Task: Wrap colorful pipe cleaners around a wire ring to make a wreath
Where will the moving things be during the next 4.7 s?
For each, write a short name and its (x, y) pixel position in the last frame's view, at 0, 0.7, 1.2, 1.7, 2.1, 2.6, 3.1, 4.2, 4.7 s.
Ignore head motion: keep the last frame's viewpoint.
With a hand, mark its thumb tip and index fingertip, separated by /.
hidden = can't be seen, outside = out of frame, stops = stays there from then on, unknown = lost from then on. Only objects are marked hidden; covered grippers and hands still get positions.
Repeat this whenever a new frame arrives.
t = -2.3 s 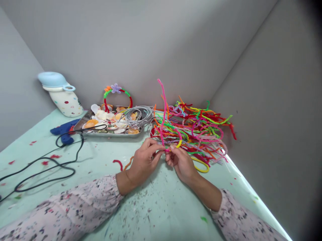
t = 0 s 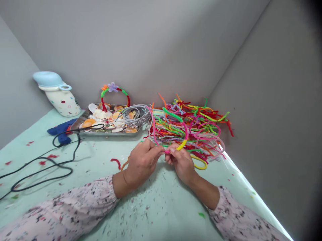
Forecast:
wire hoop wrapped in green, pink and yellow: (183, 145) (184, 143) (182, 145) (182, 147) (182, 152) (179, 153) (183, 150) (180, 142) (180, 142)
long pink pipe cleaner: (153, 131) (151, 126) (144, 123) (138, 131) (138, 132) (137, 132) (138, 131) (121, 176) (125, 184)
left hand: (162, 152)/(164, 150) (165, 154)/(166, 146) (163, 153)/(164, 150) (162, 150)/(162, 148) (160, 149)/(162, 149) (160, 148)/(161, 148) (161, 150)/(161, 144) (159, 150)/(160, 150) (158, 151)/(164, 149)
right hand: (170, 148)/(167, 154) (172, 148)/(169, 152) (170, 147)/(167, 154) (169, 146)/(165, 153) (169, 148)/(164, 148) (166, 149)/(161, 147) (170, 144)/(165, 151) (171, 142)/(167, 153) (171, 143)/(167, 153)

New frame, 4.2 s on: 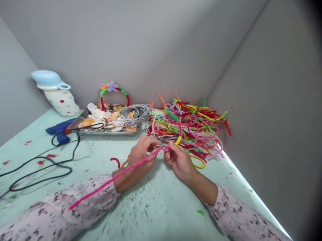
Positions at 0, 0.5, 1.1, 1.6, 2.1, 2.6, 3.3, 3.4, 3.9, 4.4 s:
long pink pipe cleaner: (121, 174) (125, 182) (133, 174) (135, 135) (136, 129) (145, 121) (154, 115) (155, 116) (154, 116) (153, 121)
left hand: (159, 148)/(159, 148) (158, 149)/(163, 147) (160, 151)/(164, 151) (160, 151)/(161, 155) (160, 149)/(160, 152) (159, 149)/(158, 154) (161, 150)/(165, 150) stops
right hand: (171, 140)/(166, 151) (170, 141)/(166, 152) (168, 143)/(165, 153) (165, 145)/(165, 156) (166, 144)/(165, 154) (165, 146)/(165, 156) (169, 142)/(166, 152) stops

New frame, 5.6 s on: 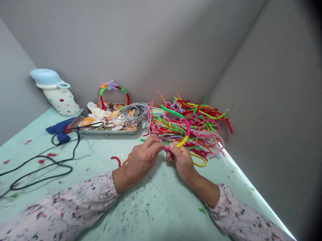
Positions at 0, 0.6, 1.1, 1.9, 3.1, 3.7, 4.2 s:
wire hoop wrapped in green, pink and yellow: (183, 142) (183, 142) (182, 143) (184, 142) (185, 152) (189, 146) (186, 143)
long pink pipe cleaner: (150, 126) (149, 126) (149, 126) (149, 127) (144, 130) (145, 130) (144, 135)
right hand: (171, 144)/(168, 155) (170, 144)/(168, 156) (170, 145)/(168, 156) (171, 142)/(170, 153) (170, 147)/(165, 149) (174, 142)/(173, 141) (175, 141)/(177, 141)

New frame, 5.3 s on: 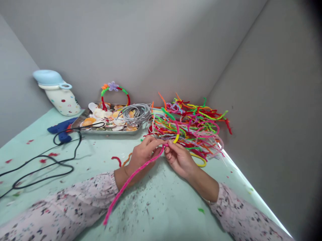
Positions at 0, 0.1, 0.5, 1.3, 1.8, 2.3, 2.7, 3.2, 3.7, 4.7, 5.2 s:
long pink pipe cleaner: (129, 179) (130, 175) (131, 183) (136, 134) (140, 125) (144, 122) (148, 122) (148, 122) (146, 129) (142, 130) (142, 129)
left hand: (160, 148)/(165, 144) (159, 148)/(165, 143) (160, 148)/(163, 146) (160, 149)/(162, 152) (160, 148)/(161, 151) (159, 147)/(159, 153) (161, 149)/(161, 146) stops

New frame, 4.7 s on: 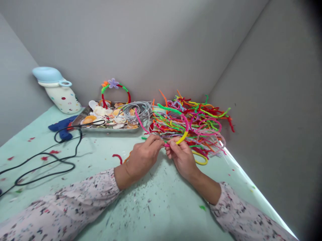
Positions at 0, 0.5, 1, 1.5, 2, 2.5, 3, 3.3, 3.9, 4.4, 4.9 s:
wire hoop wrapped in green, pink and yellow: (183, 138) (184, 138) (185, 137) (183, 133) (176, 135) (175, 137) (175, 137) (176, 137) (179, 137) stops
long pink pipe cleaner: (143, 127) (143, 127) (141, 129) (149, 140) (147, 181) (146, 181) (136, 184) (132, 170) (146, 127) (151, 118) (150, 116)
right hand: (172, 142)/(169, 144) (171, 141)/(169, 143) (173, 140)/(171, 142) (180, 137)/(179, 138) (175, 139)/(174, 141) (172, 140)/(172, 144) (172, 141)/(171, 144) stops

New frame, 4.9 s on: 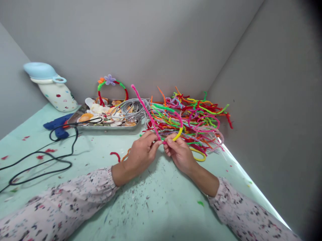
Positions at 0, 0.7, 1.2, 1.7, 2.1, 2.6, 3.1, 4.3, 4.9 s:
long pink pipe cleaner: (148, 113) (152, 110) (153, 111) (153, 114) (157, 119) (154, 121) (152, 123) stops

